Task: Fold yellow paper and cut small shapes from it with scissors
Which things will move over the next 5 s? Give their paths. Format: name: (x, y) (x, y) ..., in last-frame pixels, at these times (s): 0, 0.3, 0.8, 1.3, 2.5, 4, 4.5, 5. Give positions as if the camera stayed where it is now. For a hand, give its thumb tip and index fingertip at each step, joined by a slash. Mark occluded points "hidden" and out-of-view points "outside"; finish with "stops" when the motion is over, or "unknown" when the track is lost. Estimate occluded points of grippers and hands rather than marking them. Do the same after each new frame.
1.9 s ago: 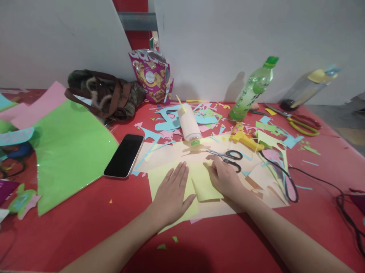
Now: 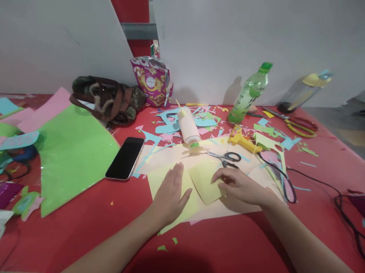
small folded yellow paper: (206, 182) (203, 190) (199, 176) (198, 187) (198, 187) (198, 191) (198, 199) (198, 200)
left hand: (189, 188)/(183, 166) (187, 182)/(185, 167) (183, 175)/(179, 176) (191, 185)/(189, 189) (195, 191)/(192, 195) (195, 193)/(190, 195) (193, 189)/(187, 199) (193, 190)/(188, 201)
right hand: (222, 182)/(214, 184) (222, 185)/(211, 185) (221, 172)/(216, 159) (204, 190)/(203, 164) (202, 185)/(203, 169) (203, 181)/(206, 183) (201, 186)/(203, 186) (206, 181)/(207, 187)

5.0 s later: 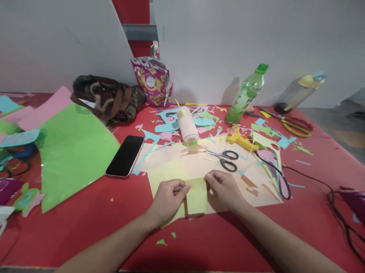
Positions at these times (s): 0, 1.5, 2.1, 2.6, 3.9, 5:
small folded yellow paper: (196, 196) (201, 188) (200, 193) (202, 193) (200, 194) (199, 193)
left hand: (191, 186)/(187, 196) (191, 195)/(195, 188) (199, 207)/(201, 189) unknown
right hand: (204, 177)/(205, 184) (205, 176)/(205, 180) (208, 188)/(213, 197) (211, 204)/(210, 199) (204, 189)/(205, 177) (200, 195)/(203, 187)

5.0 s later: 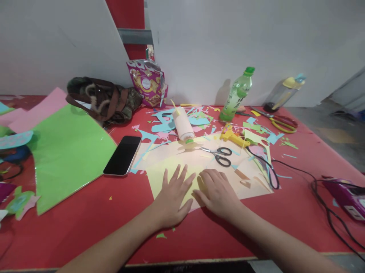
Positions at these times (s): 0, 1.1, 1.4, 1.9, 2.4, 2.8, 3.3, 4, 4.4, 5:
small folded yellow paper: (196, 187) (207, 162) (202, 170) (196, 175) (198, 174) (202, 165) (201, 177) (205, 179) stops
left hand: (189, 196)/(195, 174) (187, 175)/(184, 167) (197, 167)/(196, 160) (190, 163)/(191, 166) (187, 161)/(186, 166) (171, 146)/(172, 149) (197, 164)/(194, 169) (185, 177)/(195, 167) (193, 178)/(196, 166) (195, 179)/(194, 168)
right hand: (197, 189)/(200, 181) (209, 164)/(208, 162) (209, 164)/(210, 170) (211, 161)/(208, 161) (212, 162)/(208, 163) (218, 157)/(214, 153) (212, 162)/(208, 162) (208, 164)/(207, 162) (208, 167)/(206, 167) (210, 166)/(207, 161)

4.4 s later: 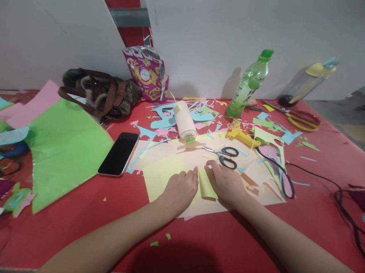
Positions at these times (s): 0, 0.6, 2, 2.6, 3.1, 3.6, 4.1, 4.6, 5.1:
small folded yellow paper: (206, 184) (207, 184) (206, 177) (206, 177) (208, 179) (205, 159) (197, 172) (184, 162) (183, 158)
right hand: (210, 170)/(208, 169) (213, 169)/(209, 163) (213, 170)/(209, 161) (214, 175)/(208, 165) (220, 179)/(213, 175) (216, 171)/(212, 167) (211, 177)/(203, 175) (225, 161)/(222, 158) (229, 163)/(224, 163)

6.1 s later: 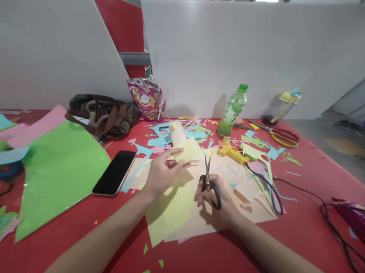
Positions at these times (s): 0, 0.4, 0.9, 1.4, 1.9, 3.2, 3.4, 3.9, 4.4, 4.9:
small folded yellow paper: (188, 152) (193, 160) (196, 163) (196, 163) (193, 161) (190, 162) (188, 161) (189, 160) (185, 164) (185, 164)
black-handled scissors: (207, 179) (205, 181) (207, 181) (206, 180) (205, 180) (202, 183) (202, 183) (202, 183) (198, 187) (198, 187)
left hand: (184, 162)/(182, 151) (189, 172)/(186, 161) (194, 176)/(188, 166) (193, 175)/(190, 166) (189, 172)/(188, 163) (184, 169)/(187, 163) (181, 167)/(184, 161) (186, 164)/(177, 159) (192, 171)/(192, 183) (191, 171)/(189, 182)
right hand: (206, 188)/(206, 184) (206, 188)/(206, 186) (206, 187)/(206, 185) (206, 187)/(207, 186) (204, 188)/(207, 188) (203, 191)/(205, 192) (201, 191)/(205, 192) (202, 189)/(206, 192) (198, 194)/(201, 195) (199, 195)/(202, 195)

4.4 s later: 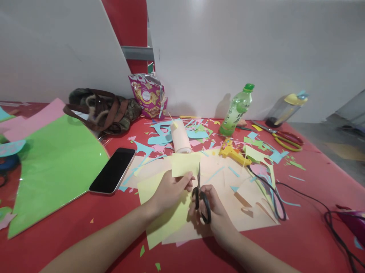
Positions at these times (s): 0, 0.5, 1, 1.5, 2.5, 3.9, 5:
small folded yellow paper: (186, 165) (187, 165) (187, 162) (189, 163) (194, 160) (199, 163) (206, 169)
left hand: (193, 172)/(193, 184) (192, 172)/(190, 184) (190, 171)/(184, 185) (194, 175)/(190, 190) (188, 170)/(185, 179) (189, 169)/(184, 179) (190, 175)/(185, 183)
right hand: (200, 197)/(202, 198) (201, 198)/(203, 198) (200, 199)/(203, 199) (199, 201)/(202, 200) (199, 203)/(203, 201) (198, 204)/(201, 202) (198, 206)/(201, 203)

